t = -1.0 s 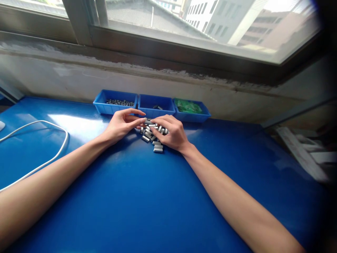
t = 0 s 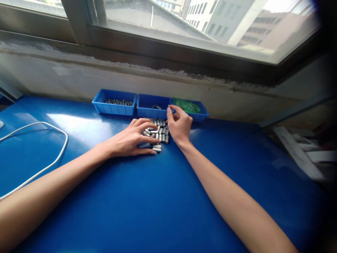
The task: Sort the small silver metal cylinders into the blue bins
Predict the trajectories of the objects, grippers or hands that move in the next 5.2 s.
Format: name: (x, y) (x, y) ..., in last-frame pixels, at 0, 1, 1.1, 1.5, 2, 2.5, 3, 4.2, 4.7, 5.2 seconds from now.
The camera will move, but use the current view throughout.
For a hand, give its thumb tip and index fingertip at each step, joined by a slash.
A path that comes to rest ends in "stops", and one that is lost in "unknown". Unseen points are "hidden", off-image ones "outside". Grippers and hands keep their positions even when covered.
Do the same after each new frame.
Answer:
small silver metal cylinder: hidden hidden hidden (148, 120) (166, 106) hidden hidden hidden hidden hidden
left hand: (154, 152)/(161, 143) (160, 142)/(158, 140) (156, 132)/(154, 130) (151, 122)/(146, 120) (153, 126)/(153, 122) (163, 147)/(166, 146) (157, 142)/(169, 142) (150, 119)/(146, 116) (149, 119)/(146, 116) (157, 154)/(153, 149)
right hand: (167, 108)/(167, 107) (169, 108)/(167, 110) (169, 109)/(166, 110) (154, 126)/(151, 117) (166, 108)/(166, 107) (169, 106)/(167, 106) (170, 106)/(166, 109) (161, 112)/(156, 112) (149, 123)/(150, 120) (169, 108)/(170, 107)

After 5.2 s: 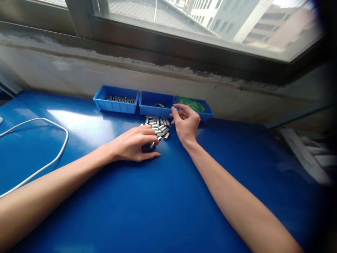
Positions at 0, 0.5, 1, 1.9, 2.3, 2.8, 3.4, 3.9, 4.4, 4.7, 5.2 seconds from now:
small silver metal cylinder: hidden hidden hidden (152, 119) (169, 103) hidden hidden hidden hidden hidden hidden
small silver metal cylinder: hidden hidden hidden hidden hidden hidden hidden (148, 120) (150, 118) (169, 106) hidden
left hand: (159, 154)/(155, 149) (154, 144)/(157, 144) (158, 141)/(158, 142) (154, 121)/(146, 113) (159, 128)/(159, 126) (174, 142)/(171, 138) (168, 131)/(169, 126) (153, 127)/(149, 102) (150, 120)/(150, 100) (146, 140)/(148, 133) (148, 138)/(149, 137)
right hand: (173, 106)/(173, 106) (167, 109)/(165, 108) (167, 109)/(165, 110) (154, 124)/(151, 119) (170, 108)/(170, 107) (174, 106)/(170, 107) (174, 108)/(169, 111) (153, 126)/(147, 117) (155, 122)/(152, 117) (170, 107)/(170, 106) (169, 107)/(169, 103)

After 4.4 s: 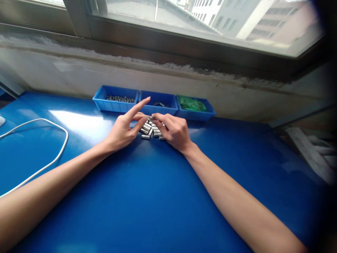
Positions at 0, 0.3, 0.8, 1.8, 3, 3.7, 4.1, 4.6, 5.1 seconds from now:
small silver metal cylinder: (150, 117) (169, 106) hidden hidden hidden hidden hidden hidden hidden
small silver metal cylinder: hidden (147, 137) (148, 135) (145, 117) (143, 112) hidden hidden hidden hidden
small silver metal cylinder: hidden hidden hidden hidden hidden (139, 128) (139, 124) (149, 121) (150, 120)
left hand: (150, 120)/(149, 99) (146, 140)/(148, 133) (148, 138)/(149, 137) (150, 122)/(141, 114) (147, 113)/(145, 122) (141, 129)/(141, 126) (140, 126)/(141, 117) (151, 123)/(148, 113) (151, 119)/(148, 112)
right hand: (155, 122)/(152, 117) (170, 107)/(170, 105) (170, 107)/(169, 102) (155, 123)/(152, 117) (153, 125)/(150, 120) (172, 106)/(172, 106) (162, 114)/(161, 115) (162, 115)/(160, 119) (152, 125)/(151, 118)

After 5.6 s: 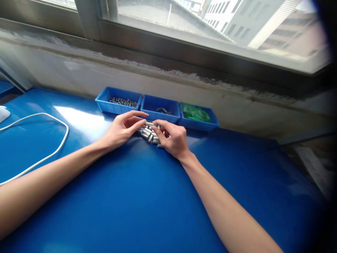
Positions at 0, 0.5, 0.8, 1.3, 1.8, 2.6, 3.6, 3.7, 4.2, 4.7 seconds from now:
small silver metal cylinder: (147, 123) (167, 112) hidden hidden hidden hidden hidden hidden hidden hidden
small silver metal cylinder: hidden (144, 134) (144, 135) (143, 141) (145, 138) (147, 120) (169, 111) hidden hidden hidden
small silver metal cylinder: hidden hidden hidden hidden hidden hidden hidden hidden (151, 138) (146, 123)
left hand: (148, 122)/(148, 117) (147, 138)/(148, 136) (146, 139)/(150, 136) (146, 132)/(148, 131) (144, 141)/(150, 139) (152, 121)/(146, 116) (155, 145)/(155, 138) (154, 145)/(155, 139) (149, 140)/(157, 138) (150, 126)/(148, 122)
right hand: (153, 127)/(153, 124) (172, 112)/(172, 111) (167, 114)/(166, 113) (165, 117)/(163, 112) (165, 116)/(163, 112) (159, 124)/(157, 117) (170, 112)/(171, 112) (170, 112)/(170, 111) (171, 113)/(169, 114) (167, 115)/(164, 117)

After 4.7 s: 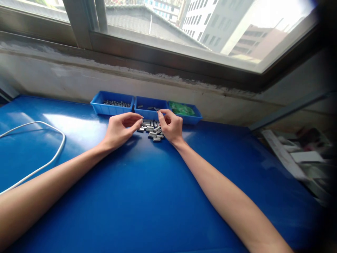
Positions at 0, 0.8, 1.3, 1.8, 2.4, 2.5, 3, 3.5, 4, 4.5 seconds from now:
small silver metal cylinder: (142, 120) (143, 120) (161, 109) hidden hidden hidden hidden hidden hidden hidden
small silver metal cylinder: hidden hidden hidden hidden (144, 125) (144, 122) (143, 119) (158, 109) hidden hidden
left hand: (146, 122)/(143, 119) (147, 121)/(140, 121) (151, 138)/(156, 134) (151, 140)/(151, 138) (149, 127)/(144, 124) (148, 124)/(143, 123) (146, 120)/(139, 129) (148, 124)/(148, 124) (153, 149)/(160, 145) (150, 138)/(149, 136)
right hand: (159, 112)/(157, 115) (145, 128)/(143, 124) (163, 110)/(162, 111) (163, 110)/(161, 112) (157, 115)/(155, 115) (155, 117)/(153, 116) (147, 127)/(145, 121) (159, 112)/(160, 111) (162, 110)/(160, 112) (163, 110)/(160, 113)

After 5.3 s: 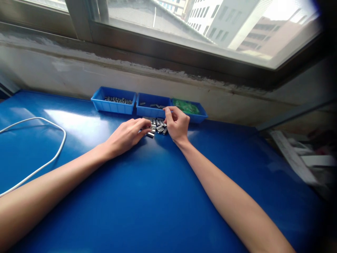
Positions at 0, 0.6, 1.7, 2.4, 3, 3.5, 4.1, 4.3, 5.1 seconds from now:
small silver metal cylinder: (151, 127) (145, 121) hidden hidden hidden hidden hidden hidden hidden
small silver metal cylinder: hidden hidden hidden (146, 120) (143, 116) (156, 110) hidden hidden hidden
small silver metal cylinder: hidden hidden hidden hidden hidden hidden hidden (148, 132) (139, 113)
left hand: (151, 130)/(150, 127) (150, 123)/(140, 114) (151, 136)/(151, 135) (149, 121)/(145, 120) (146, 117)/(143, 117) (147, 126)/(148, 124) (150, 136)/(151, 133) (151, 135)/(150, 133) (144, 111)/(138, 125)
right hand: (166, 107)/(162, 111) (148, 126)/(145, 119) (165, 108)/(163, 110) (157, 117)/(154, 115) (148, 125)/(146, 121) (158, 112)/(158, 111) (164, 108)/(163, 109) (165, 108)/(163, 110) (162, 111)/(160, 112)

